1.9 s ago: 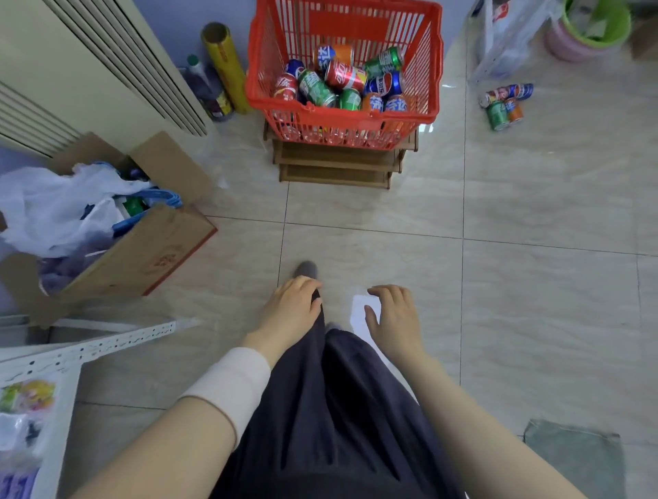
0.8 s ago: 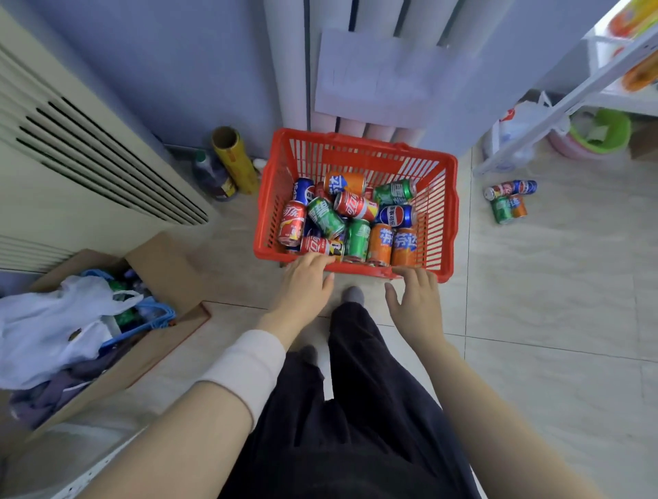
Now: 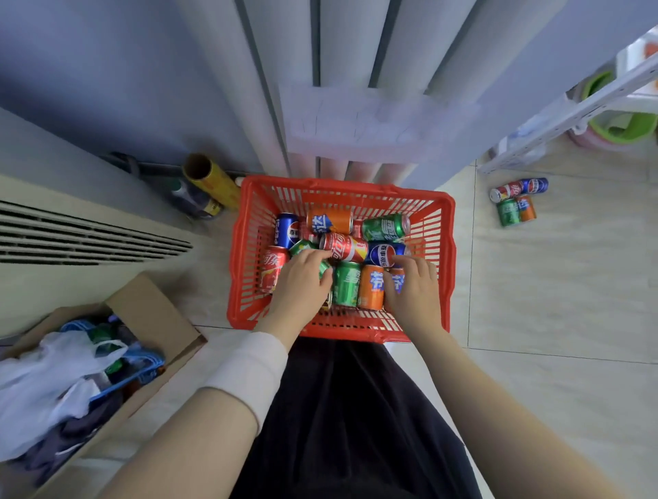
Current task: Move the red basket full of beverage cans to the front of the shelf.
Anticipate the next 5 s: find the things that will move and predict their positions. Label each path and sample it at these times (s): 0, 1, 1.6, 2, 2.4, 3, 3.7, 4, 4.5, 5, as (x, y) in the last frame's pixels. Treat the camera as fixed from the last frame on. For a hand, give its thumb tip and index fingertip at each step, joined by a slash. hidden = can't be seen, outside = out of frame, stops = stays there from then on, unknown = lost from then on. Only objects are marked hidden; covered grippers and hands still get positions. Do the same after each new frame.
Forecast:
red plastic shopping basket: (342, 258) (343, 258) (343, 258) (343, 259) (355, 272) (400, 323) (522, 386) (602, 403) outside outside
left hand: (328, 263)/(328, 246) (241, 223)/(240, 236) (248, 220)/(253, 243) (250, 219)/(253, 244) (267, 214)/(267, 237) (349, 219)/(337, 238) (496, 276)/(465, 282) (606, 284)/(566, 289) outside outside
right hand: (388, 274)/(395, 263) (445, 242)/(442, 255) (442, 239)/(438, 264) (444, 241)/(440, 262) (460, 264)/(452, 287) (519, 377)/(493, 390) outside/(613, 471) outside outside outside

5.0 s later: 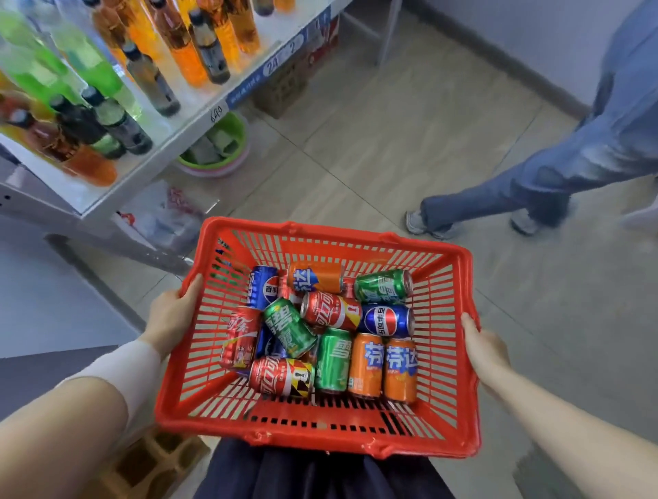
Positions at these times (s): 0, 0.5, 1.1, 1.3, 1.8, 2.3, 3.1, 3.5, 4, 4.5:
red plastic shopping basket: (327, 335) (330, 225) (317, 154) (318, 148) (307, 159) (289, 184) (279, 180) stops
left hand: (205, 272)/(209, 298) (196, 186)/(217, 224) (197, 163)/(215, 196) (204, 164)/(226, 194) (215, 186)/(236, 201) (222, 210)/(239, 223) (223, 209)/(238, 215) stops
right hand: (465, 310)/(456, 334) (450, 163)/(450, 199) (394, 77)/(402, 116) (380, 70)/(392, 105) (353, 91)/(367, 116) (322, 128)/(333, 145) (304, 129)/(315, 144) (301, 125)/(309, 141) stops

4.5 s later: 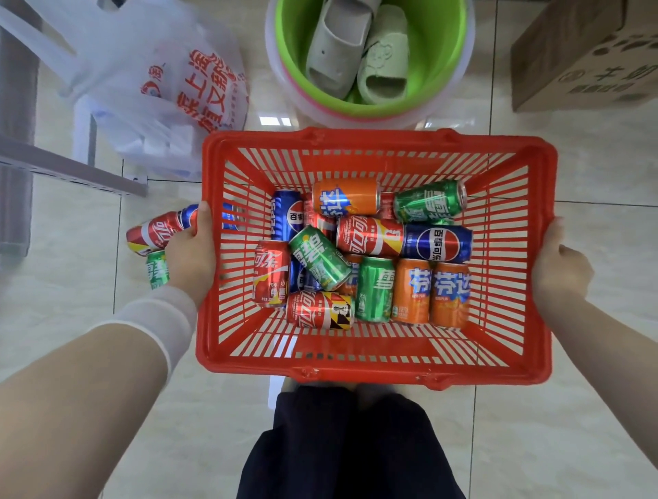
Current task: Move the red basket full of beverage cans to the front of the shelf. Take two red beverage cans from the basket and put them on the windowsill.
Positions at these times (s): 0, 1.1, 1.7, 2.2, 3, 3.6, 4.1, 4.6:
red Coca-Cola can: (320, 310) (320, 310) (320, 310) (326, 311) (330, 402) hidden hidden hidden
red Coca-Cola can: (370, 236) (370, 236) (370, 236) (364, 236) (434, 322) hidden hidden hidden
left hand: (206, 202)/(222, 235) (244, 393)/(225, 373) (307, 315)/(296, 277) (319, 326)/(311, 286) (330, 433)/(303, 339) unknown
right hand: (561, 218)/(530, 254) (415, 414)/(456, 334) (366, 271)/(394, 224) (367, 256)/(385, 210) (428, 332)/(454, 307) unknown

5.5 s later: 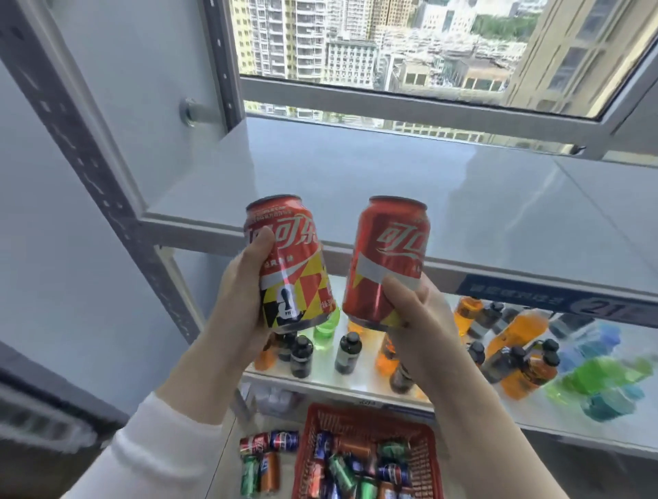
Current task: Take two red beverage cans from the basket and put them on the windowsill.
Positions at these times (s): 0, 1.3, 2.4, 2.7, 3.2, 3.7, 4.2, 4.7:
red Coca-Cola can: (289, 263) (262, 102) (261, 104) (262, 102) (263, 103) (261, 105) stops
red Coca-Cola can: (386, 262) (311, 115) (297, 106) (296, 105) (295, 104) (293, 106) stops
left hand: (285, 241)/(311, 238) (272, 108)/(259, 82) (270, 132)/(256, 104) (271, 128)/(256, 102) (271, 129)/(257, 102) (270, 131)/(257, 105) (267, 135)/(256, 107) (272, 139)/(258, 110)
right hand: (379, 292)/(367, 266) (291, 138)/(324, 110) (295, 132)/(314, 108) (296, 132)/(312, 107) (296, 133)/(309, 110) (295, 136)/(311, 112) (295, 141)/(310, 116) (288, 142)/(319, 118)

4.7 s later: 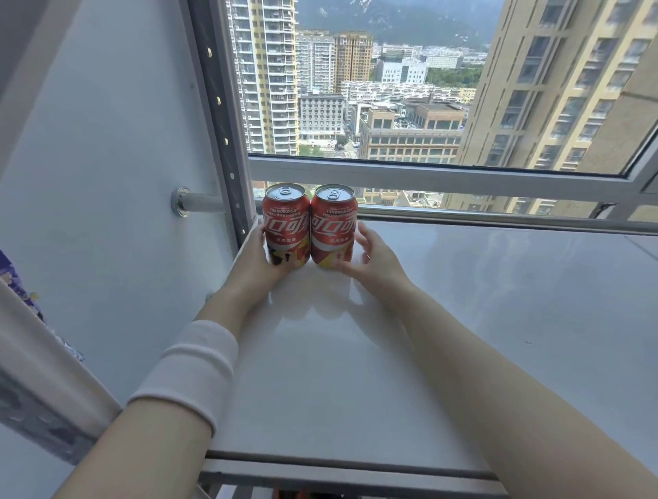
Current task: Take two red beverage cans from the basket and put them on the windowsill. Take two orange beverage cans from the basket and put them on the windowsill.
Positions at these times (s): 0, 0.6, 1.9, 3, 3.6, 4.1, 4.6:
red Coca-Cola can: (333, 226) (320, 216) stops
left hand: (305, 260)/(284, 224) (365, 351)/(315, 303) outside outside outside outside outside
right hand: (327, 262)/(358, 222) (437, 384)/(458, 308) outside outside outside outside outside

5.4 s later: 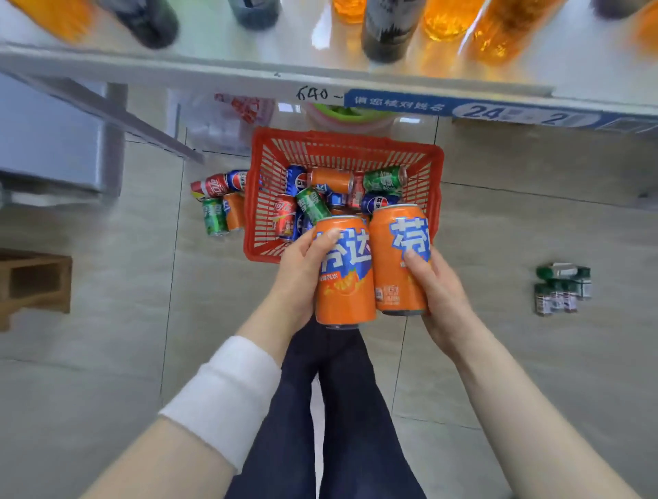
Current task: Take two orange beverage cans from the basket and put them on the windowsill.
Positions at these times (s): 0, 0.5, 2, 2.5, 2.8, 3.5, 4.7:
orange Fanta can: (343, 271) (144, 382) hidden hidden hidden hidden hidden

